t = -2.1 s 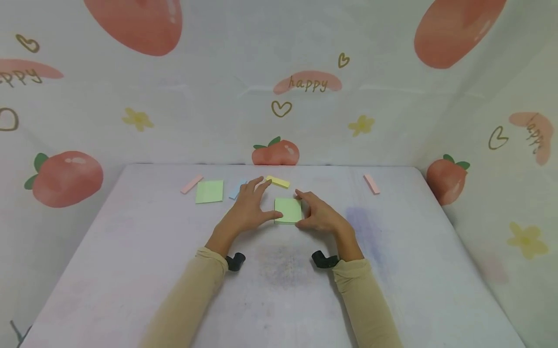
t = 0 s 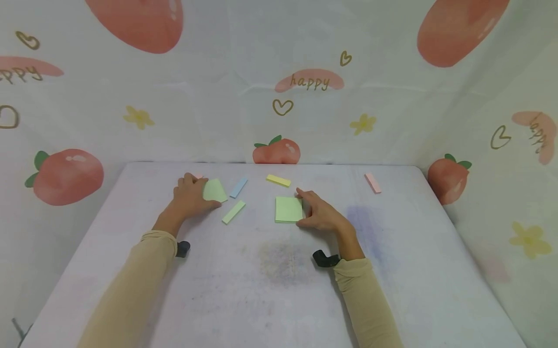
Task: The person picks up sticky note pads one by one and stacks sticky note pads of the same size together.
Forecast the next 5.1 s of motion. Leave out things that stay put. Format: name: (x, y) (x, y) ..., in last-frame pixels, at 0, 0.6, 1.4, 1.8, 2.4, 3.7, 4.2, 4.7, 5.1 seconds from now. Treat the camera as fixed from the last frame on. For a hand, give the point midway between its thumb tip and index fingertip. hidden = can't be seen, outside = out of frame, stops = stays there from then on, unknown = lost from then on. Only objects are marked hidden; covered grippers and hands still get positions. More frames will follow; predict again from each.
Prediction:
green square sticky note pad: (214, 190) (213, 195) (231, 186) (246, 188) (268, 187) (285, 200) stops
left hand: (209, 192) (204, 187) (220, 175) (236, 177) (257, 180) (275, 191) (277, 193) stops

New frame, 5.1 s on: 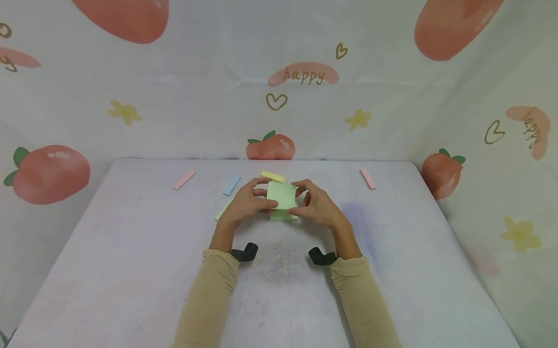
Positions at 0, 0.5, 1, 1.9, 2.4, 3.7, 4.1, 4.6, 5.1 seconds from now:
left hand: (272, 192) (270, 192) (272, 192) (269, 191) (268, 185) (274, 198) (273, 197) (273, 203) (272, 207)

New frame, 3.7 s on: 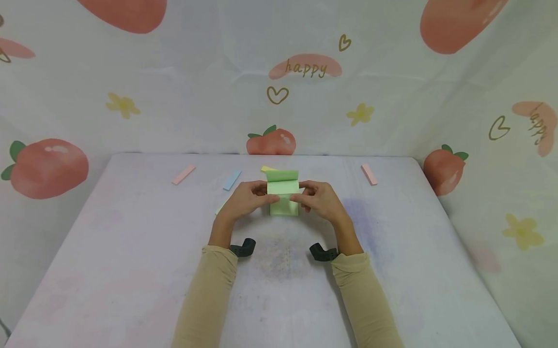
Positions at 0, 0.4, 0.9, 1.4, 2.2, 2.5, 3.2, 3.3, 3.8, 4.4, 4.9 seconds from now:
green square sticky note pad: (282, 184) (282, 192) (284, 197) stops
left hand: (274, 194) (273, 192) (273, 198) (273, 202) (273, 200) (273, 200) (273, 200) (273, 199) (272, 198) (274, 199) (252, 192)
right hand: (291, 192) (289, 193) (289, 199) (290, 204) (289, 201) (289, 201) (289, 200) (289, 200) (289, 201) (289, 198) (276, 189)

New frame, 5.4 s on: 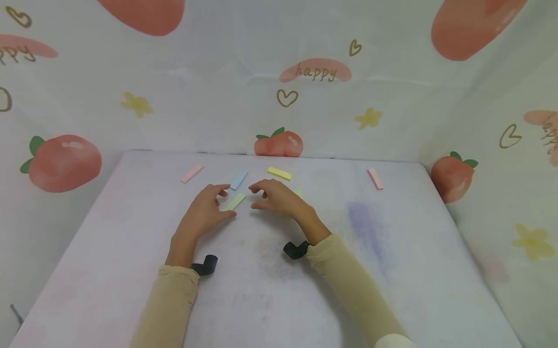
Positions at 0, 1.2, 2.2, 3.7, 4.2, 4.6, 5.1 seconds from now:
narrow green sticky note pad: (234, 204) (234, 208) (270, 177) (280, 175) (283, 175) (287, 181) (286, 181)
left hand: (229, 200) (222, 212) (256, 181) (267, 176) (269, 176) (272, 182) (272, 182)
right hand: (249, 199) (237, 210) (272, 180) (286, 178) (290, 178) (293, 182) (293, 184)

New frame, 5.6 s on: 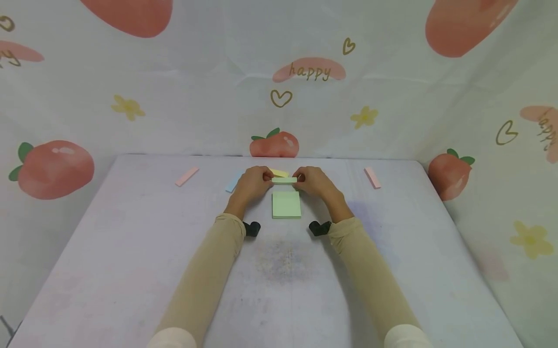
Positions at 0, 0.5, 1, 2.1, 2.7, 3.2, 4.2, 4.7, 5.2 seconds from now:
left hand: (270, 181) (267, 178) (263, 170) (262, 170) (265, 164) (267, 167) (269, 171) stops
right hand: (291, 182) (292, 181) (284, 173) (281, 173) (285, 168) (285, 168) (288, 176) stops

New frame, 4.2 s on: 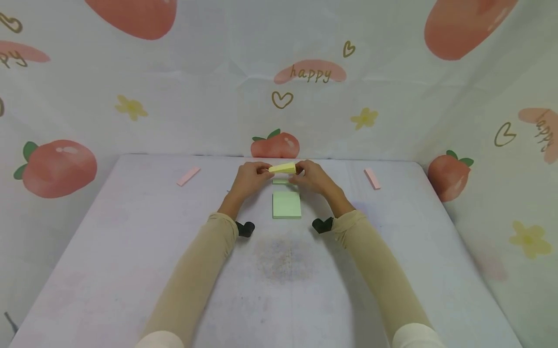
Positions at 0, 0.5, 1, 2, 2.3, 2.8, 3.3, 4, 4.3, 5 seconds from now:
left hand: (270, 171) (268, 171) (272, 174) (273, 180) (273, 180) (273, 179) (274, 180) (270, 178) (262, 175) (233, 178)
right hand: (288, 176) (290, 180) (290, 178) (292, 182) (292, 182) (292, 181) (293, 181) (295, 181) (297, 175) (266, 169)

